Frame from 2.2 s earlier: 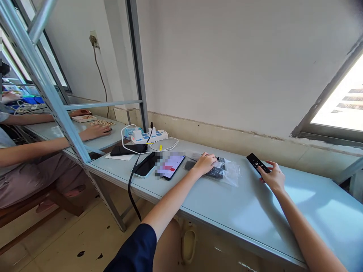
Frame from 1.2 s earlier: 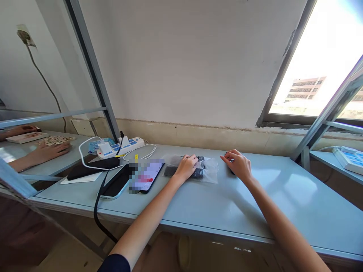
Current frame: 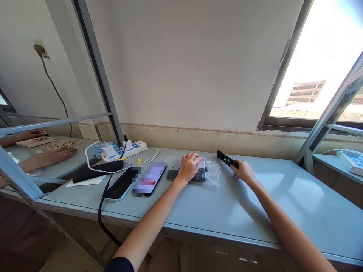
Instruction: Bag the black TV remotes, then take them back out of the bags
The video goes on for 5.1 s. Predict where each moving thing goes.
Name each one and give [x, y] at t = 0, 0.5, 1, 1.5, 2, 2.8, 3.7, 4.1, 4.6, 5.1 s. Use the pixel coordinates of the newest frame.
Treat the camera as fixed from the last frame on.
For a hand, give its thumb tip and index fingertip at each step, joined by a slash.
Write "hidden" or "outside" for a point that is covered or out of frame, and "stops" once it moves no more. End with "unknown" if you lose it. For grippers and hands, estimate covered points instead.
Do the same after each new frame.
black TV remote: [229, 161] [215, 151] [229, 148] [226, 160] [224, 162] [206, 168] [213, 157] [200, 161] [194, 167] [191, 174]
clear plastic bag: [197, 162] [196, 162] [196, 162] [197, 163] [196, 167] [193, 165] [204, 159] [202, 161] [203, 168] [202, 174]
left hand: [196, 163]/[202, 160] [195, 163]/[199, 164] [196, 163]/[199, 161] [200, 164]/[202, 160] [205, 172]/[203, 167] [205, 170]/[206, 163] [205, 164]/[200, 157] [201, 165]/[201, 158] [210, 176]/[209, 164] [210, 176]/[207, 171]
right hand: [229, 165]/[229, 165] [230, 158]/[218, 158] [239, 150]/[244, 146] [240, 152]/[240, 152] [235, 151]/[238, 153] [211, 168]/[205, 157] [227, 150]/[218, 155] [214, 160]/[211, 162] [211, 167]/[210, 165] [210, 170]/[209, 166]

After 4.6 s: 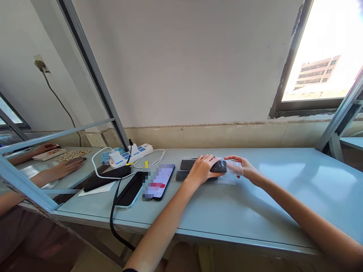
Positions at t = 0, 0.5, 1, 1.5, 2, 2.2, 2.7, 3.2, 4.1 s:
black TV remote: [204, 165] [202, 174] [203, 181] [205, 190] [206, 183] [210, 182] stops
clear plastic bag: [214, 166] [214, 173] [215, 178] [217, 191] [215, 184] [220, 182] stops
left hand: [223, 174]/[220, 161] [223, 174]/[219, 169] [223, 176]/[223, 176] [229, 193]/[223, 179] [212, 172]/[204, 160] [217, 171]/[207, 159] [204, 157]/[201, 154] [204, 158]/[200, 156] [204, 160]/[201, 155]
right hand: [223, 165]/[221, 162] [223, 168]/[221, 163] [247, 152]/[243, 152] [247, 161]/[242, 161] [240, 164]/[235, 160] [238, 163]/[234, 158] [239, 163]/[239, 158] [235, 159]/[240, 159] [241, 160]/[235, 158]

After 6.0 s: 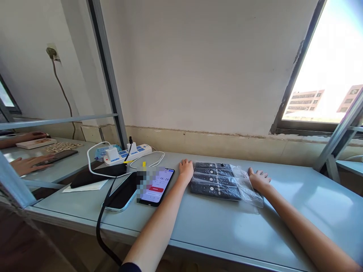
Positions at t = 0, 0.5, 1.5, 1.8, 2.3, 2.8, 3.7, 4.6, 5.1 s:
black TV remote: [214, 191] [214, 191] [214, 191] [214, 191] [214, 191] [214, 191] [214, 190] [218, 184] [229, 184]
clear plastic bag: [224, 193] [224, 193] [224, 193] [224, 193] [224, 193] [224, 193] [224, 191] [226, 187] [239, 190]
black remote in clear bag: [214, 181] [214, 181] [214, 181] [214, 181] [214, 181] [214, 181] [213, 181] [220, 177] [234, 178]
black remote in clear bag: [213, 172] [213, 172] [213, 172] [213, 172] [213, 172] [213, 172] [212, 173] [221, 172] [239, 173]
black remote in clear bag: [213, 166] [213, 166] [213, 166] [213, 166] [213, 166] [213, 166] [212, 167] [223, 167] [243, 169]
left hand: [188, 166]/[191, 164] [188, 165]/[191, 164] [189, 165]/[190, 164] [189, 165]/[191, 164] [189, 165]/[190, 164] [189, 165]/[190, 164] [192, 162]/[195, 164] [193, 161]/[196, 159] [219, 174]/[218, 167]
right hand: [246, 174]/[249, 173] [246, 172]/[249, 174] [245, 172]/[249, 174] [245, 173]/[249, 174] [245, 172]/[249, 173] [247, 173]/[249, 175] [215, 178]/[213, 167] [211, 180]/[216, 167] [222, 173]/[229, 166]

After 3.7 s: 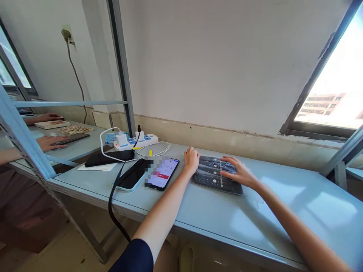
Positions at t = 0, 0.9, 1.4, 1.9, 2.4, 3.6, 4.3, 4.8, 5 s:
black TV remote: [217, 182] [220, 177] [232, 178] [233, 179] [232, 182] [229, 178] [249, 179] [245, 172] [241, 171]
clear plastic bag: [226, 184] [228, 181] [240, 184] [244, 186] [243, 190] [238, 187] [256, 189] [255, 184] [250, 180]
black remote in clear bag: [217, 173] [224, 170] [237, 172] [238, 173] [235, 176] [237, 173] [254, 174] [264, 177] [264, 177]
black remote in clear bag: [217, 165] [226, 165] [243, 168] [241, 168] [237, 171] [244, 171] [261, 173] [271, 176] [271, 176]
black remote in clear bag: [217, 160] [228, 161] [247, 164] [244, 164] [237, 166] [248, 170] [265, 172] [276, 174] [276, 174]
left hand: [197, 155]/[199, 157] [198, 154]/[201, 152] [223, 168]/[222, 161] [232, 183]/[229, 166] [228, 173]/[227, 162] [213, 160]/[209, 152] [215, 164]/[210, 157] [215, 165]/[210, 154] [214, 165]/[210, 153]
right hand: [218, 171]/[217, 162] [213, 173]/[220, 162] [226, 167]/[233, 162] [234, 164]/[238, 164] unknown

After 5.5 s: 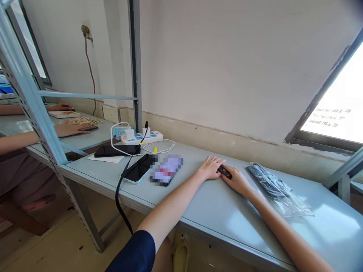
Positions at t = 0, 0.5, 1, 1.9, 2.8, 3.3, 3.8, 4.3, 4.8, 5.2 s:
black TV remote: [222, 170] [215, 164] [215, 165] [214, 164] [215, 164] [215, 166] [212, 159] [221, 157] [238, 166] [214, 164]
clear plastic bag: [229, 175] [222, 166] [224, 166] [224, 165] [228, 163] [232, 164] [229, 159] [222, 154] [222, 152] [244, 163]
left hand: [219, 171]/[224, 161] [207, 163]/[208, 161] [222, 171]/[219, 163] [223, 170]/[221, 162] [224, 169]/[223, 160] [224, 172]/[227, 163] [215, 163]/[223, 157] [207, 158]/[214, 153] [205, 150]/[207, 154] [218, 165]/[218, 166]
right hand: [223, 175]/[219, 168] [240, 166]/[238, 165] [242, 168]/[239, 168] [236, 164]/[232, 165] [242, 164]/[239, 165] [234, 164]/[235, 170] [232, 163]/[232, 167] [242, 161]/[240, 164] [254, 161]/[249, 165] [233, 168]/[231, 166]

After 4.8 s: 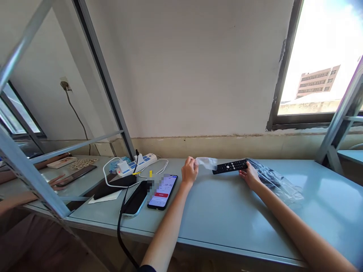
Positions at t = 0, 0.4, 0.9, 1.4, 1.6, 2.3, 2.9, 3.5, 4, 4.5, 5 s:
black TV remote: [230, 167] [207, 171] stops
clear plastic bag: [205, 162] [224, 166] [220, 181] [223, 183] [220, 165] [242, 179] [242, 185] stops
black remote in clear bag: [263, 178] [263, 178] [263, 178] [263, 178] [263, 178] [263, 178] [257, 175] [253, 174] [228, 171] [208, 168] [205, 166]
left hand: [194, 162]/[197, 165] [209, 172]/[210, 174] [214, 183]/[213, 183] [210, 176]/[214, 175] [202, 168]/[208, 161] [204, 171]/[208, 170] [206, 172]/[211, 172] [205, 173]/[211, 172] [212, 173]/[213, 159] [197, 170]/[203, 165] [196, 169]/[197, 165]
right hand: [242, 158]/[240, 163] [224, 172]/[223, 169] [233, 158]/[228, 162] [217, 177]/[222, 179] [225, 167]/[225, 169] [243, 170]/[240, 172] [240, 168]/[235, 167] [248, 175]/[246, 167] [221, 168]/[221, 164] [231, 159]/[228, 160] [226, 164]/[221, 165]

